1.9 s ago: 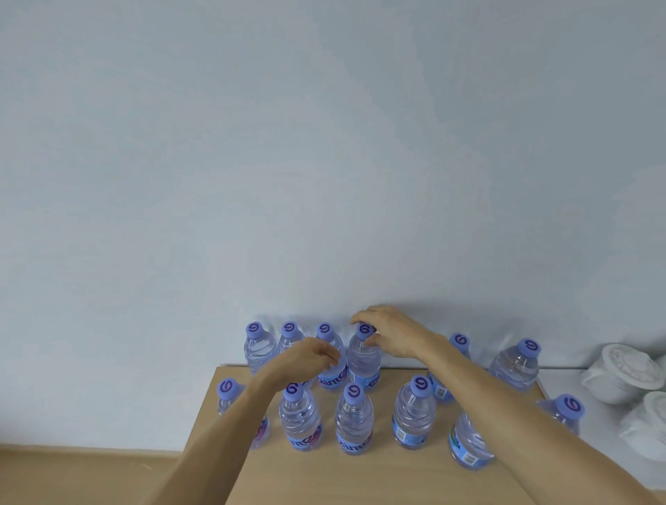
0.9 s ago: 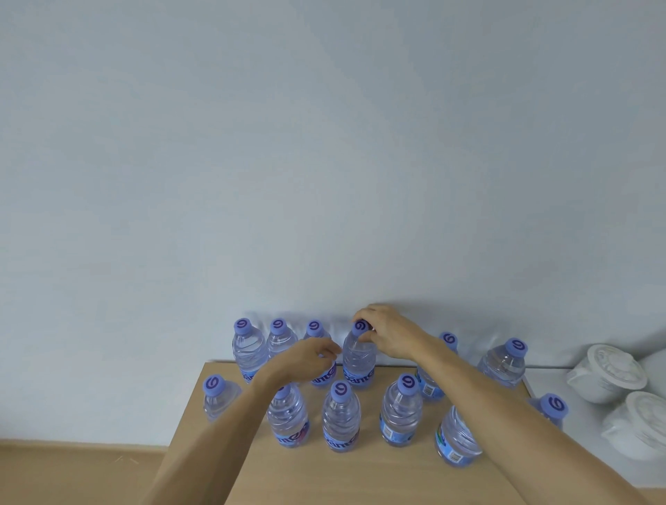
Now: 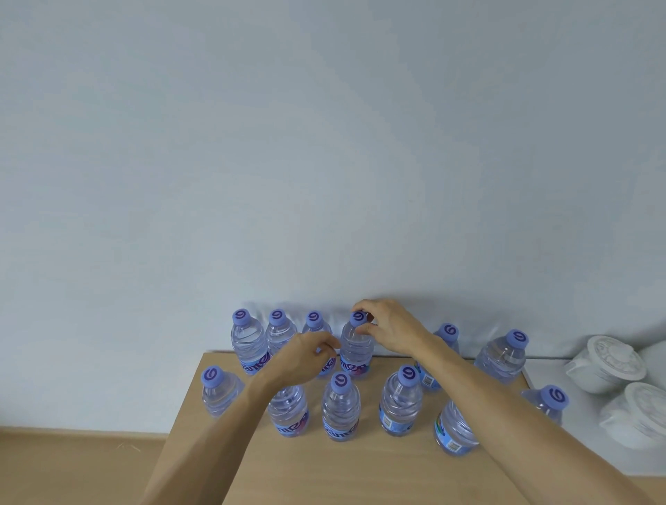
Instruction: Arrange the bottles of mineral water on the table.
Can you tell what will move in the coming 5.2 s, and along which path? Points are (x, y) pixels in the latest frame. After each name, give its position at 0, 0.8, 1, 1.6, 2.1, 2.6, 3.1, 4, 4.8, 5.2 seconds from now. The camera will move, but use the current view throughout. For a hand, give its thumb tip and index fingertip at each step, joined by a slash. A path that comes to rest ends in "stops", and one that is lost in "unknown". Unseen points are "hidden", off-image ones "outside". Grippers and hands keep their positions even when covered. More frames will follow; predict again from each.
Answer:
clear water bottle with blue cap: (441, 349) (441, 349) (441, 349) (431, 357) (400, 350) (399, 348) (397, 346) (394, 345) (392, 337) (392, 337)
left hand: (326, 347)/(340, 348) (394, 336)/(406, 334) (440, 337)/(438, 326) (438, 336)/(429, 323) (400, 329)/(408, 313) (405, 323)/(407, 311) (404, 328)/(397, 310) (401, 326)/(398, 300) (444, 346)/(447, 346) (474, 350)/(471, 349)
right hand: (356, 327)/(354, 312) (474, 331)/(464, 310) (484, 334)/(471, 315) (470, 334)/(455, 319) (424, 354)/(414, 334) (428, 354)/(418, 334) (425, 351)/(415, 332) (423, 343)/(412, 323) (522, 338)/(514, 315) (518, 348)/(504, 331)

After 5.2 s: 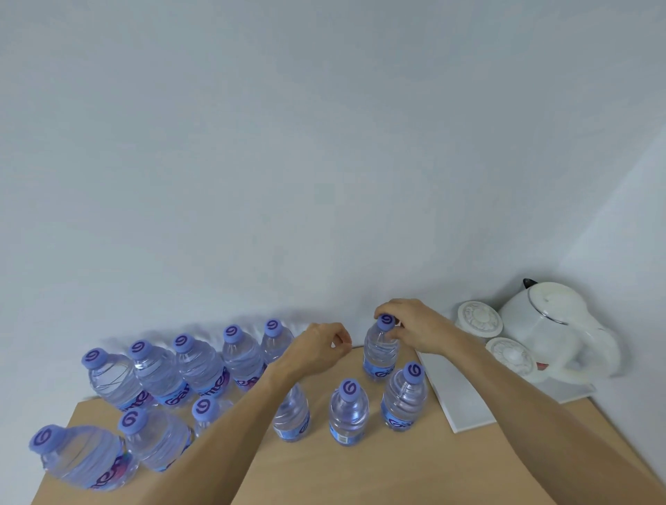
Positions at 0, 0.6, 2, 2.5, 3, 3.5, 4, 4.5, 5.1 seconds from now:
clear water bottle with blue cap: (381, 348) (320, 347) (311, 342) stops
clear water bottle with blue cap: (86, 457) (86, 457) (86, 457) (86, 457) (82, 464) (82, 442) (103, 430) (106, 427) (80, 435)
left hand: (346, 342)/(347, 341) (281, 356)/(284, 362) (217, 387)/(227, 379) (61, 485)/(72, 479) (32, 501)/(28, 494) (76, 470)/(73, 437) (97, 455)/(90, 430) (117, 451)/(103, 428) (101, 450)/(98, 428)
right hand: (388, 331)/(377, 317) (335, 323)/(315, 319) (279, 360)/(270, 344) (126, 406)/(123, 388) (3, 469)/(49, 433) (38, 434)/(44, 420) (51, 422)/(74, 405) (63, 414)/(78, 405) (75, 414)/(83, 403)

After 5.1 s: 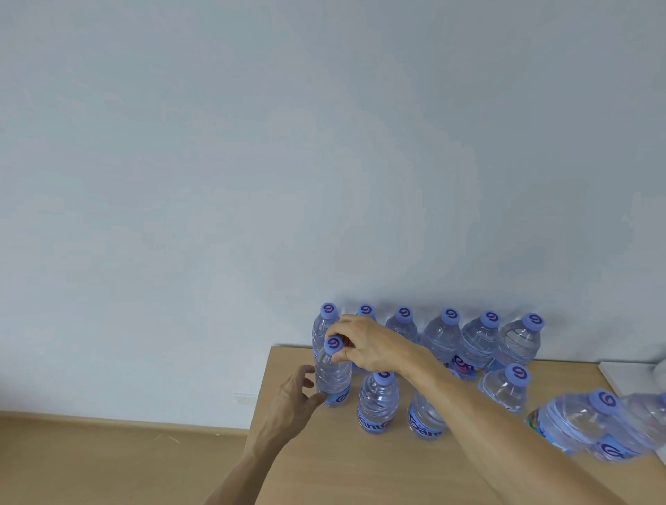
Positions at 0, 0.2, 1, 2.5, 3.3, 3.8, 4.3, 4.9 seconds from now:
clear water bottle with blue cap: (378, 402) (378, 402) (382, 390) (364, 377) stops
clear water bottle with blue cap: (428, 413) (428, 413) (428, 413) (428, 413) (428, 413) (434, 406) (417, 385) (401, 379)
left hand: (326, 392)/(317, 372) (315, 398)/(309, 389) (348, 424)/(353, 422) (344, 413)/(342, 403) (381, 430)/(387, 425) (414, 427)/(411, 409) (401, 413)/(396, 398) (389, 412)/(386, 401)
right hand: (331, 355)/(333, 347) (352, 345)/(344, 327) (379, 376)/(378, 358) (362, 360)/(372, 348) (431, 333)/(423, 331) (444, 401)/(438, 377) (425, 371)/(416, 355) (403, 364)/(399, 349)

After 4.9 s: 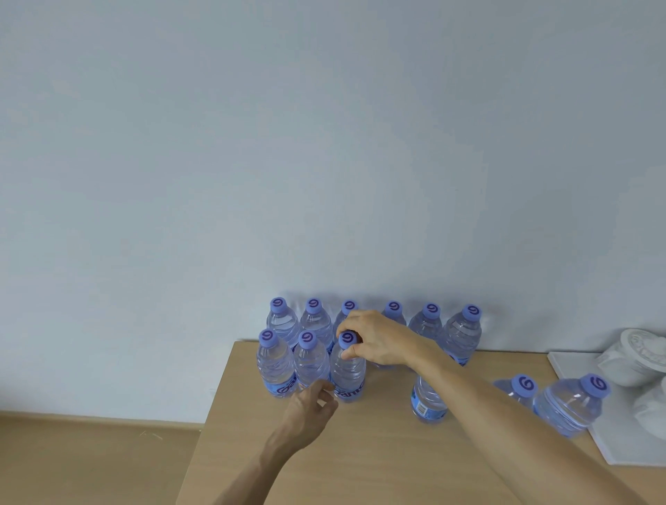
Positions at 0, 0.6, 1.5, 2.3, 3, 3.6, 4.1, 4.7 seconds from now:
clear water bottle with blue cap: (430, 398) (430, 398) (450, 396) (401, 372) (390, 371) stops
left hand: (333, 400)/(332, 389) (330, 405)/(333, 400) (392, 445)/(401, 440) (377, 406)/(378, 396) (372, 406)/(371, 393) (380, 408)/(376, 386) (380, 407)/(376, 385) (374, 412)/(371, 393)
right hand: (341, 353)/(340, 339) (348, 350)/(345, 330) (440, 383)/(436, 345) (395, 349)/(392, 338) (383, 359)/(379, 328) (391, 351)/(387, 340) (391, 353)/(392, 342) (382, 353)/(390, 336)

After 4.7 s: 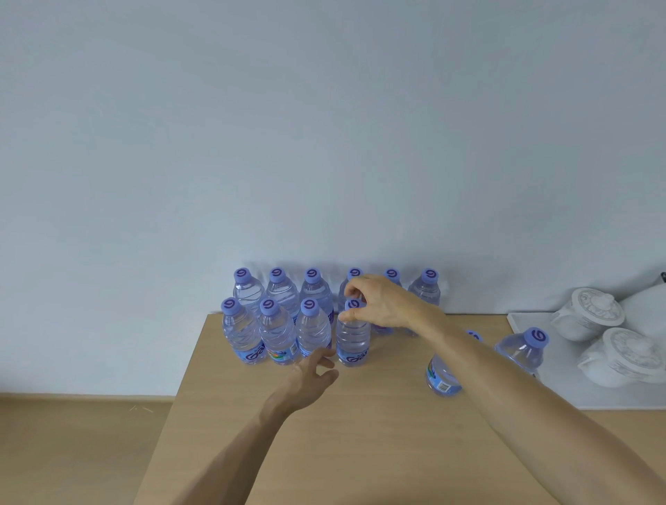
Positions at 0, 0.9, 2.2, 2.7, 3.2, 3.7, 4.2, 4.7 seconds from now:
left hand: (335, 371)/(334, 354) (304, 372)/(303, 358) (300, 369)/(299, 355) (258, 375)/(261, 367) (258, 370)/(260, 358) (265, 374)/(265, 357) (263, 371)/(264, 353) (255, 371)/(257, 358)
right hand: (339, 315)/(349, 299) (315, 313)/(311, 305) (319, 310)/(303, 310) (266, 314)/(249, 299) (261, 309)/(273, 300) (275, 313)/(269, 309) (260, 314)/(273, 303) (260, 318)/(271, 304)

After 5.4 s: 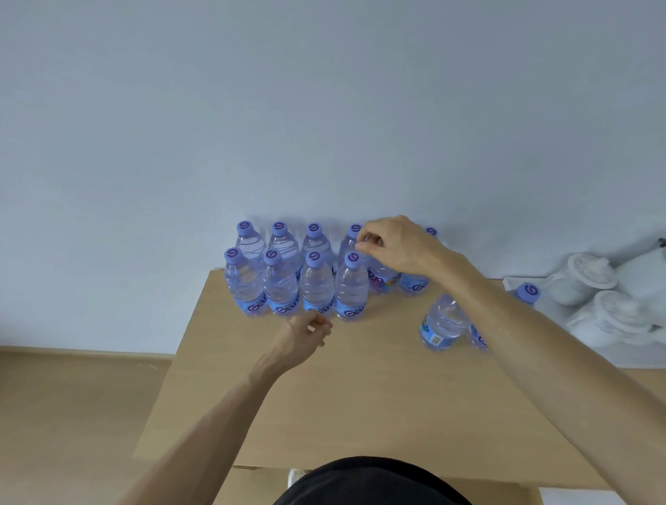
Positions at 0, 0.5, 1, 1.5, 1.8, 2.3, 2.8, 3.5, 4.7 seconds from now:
clear water bottle with blue cap: (443, 323) (472, 321) (423, 297) (394, 290) (389, 288) stops
clear water bottle with blue cap: (501, 315) (501, 315) (501, 315) (501, 315) (501, 315) (501, 315) (501, 315) (519, 314) (442, 292)
left hand: (324, 328)/(327, 330) (407, 338)/(410, 340) (384, 330)/(385, 331) (366, 318)/(366, 316) (370, 317)/(368, 305) (369, 319)/(369, 305) (382, 316)/(384, 312) (467, 329)/(472, 323) (411, 316)/(411, 307)
right hand: (359, 244)/(362, 245) (459, 311)/(447, 293) (420, 281)/(416, 274) (395, 275)/(383, 264) (389, 272)/(383, 262) (387, 274)/(381, 257) (398, 261)/(393, 244) (507, 295)/(504, 291) (431, 278)/(421, 267)

